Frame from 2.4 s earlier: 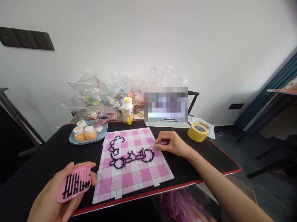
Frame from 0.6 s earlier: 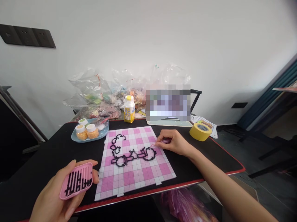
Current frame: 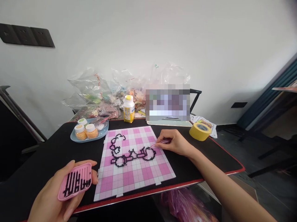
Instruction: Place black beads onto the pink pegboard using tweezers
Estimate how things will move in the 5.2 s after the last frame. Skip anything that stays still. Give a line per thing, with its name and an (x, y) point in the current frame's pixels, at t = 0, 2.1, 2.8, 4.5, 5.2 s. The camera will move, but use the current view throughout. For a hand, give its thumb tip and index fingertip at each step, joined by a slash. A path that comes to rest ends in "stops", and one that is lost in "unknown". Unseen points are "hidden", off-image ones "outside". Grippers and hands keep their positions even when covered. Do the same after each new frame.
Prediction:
pink grooved bead tray: (75, 181) hidden (125, 190) hidden hidden
pink tweezers: (160, 142) (160, 145) (147, 176) (144, 182) (143, 183)
right hand: (154, 145)/(156, 146) (153, 147)/(156, 148) (143, 175)/(145, 177) (141, 180)/(145, 183) (142, 181)/(146, 183)

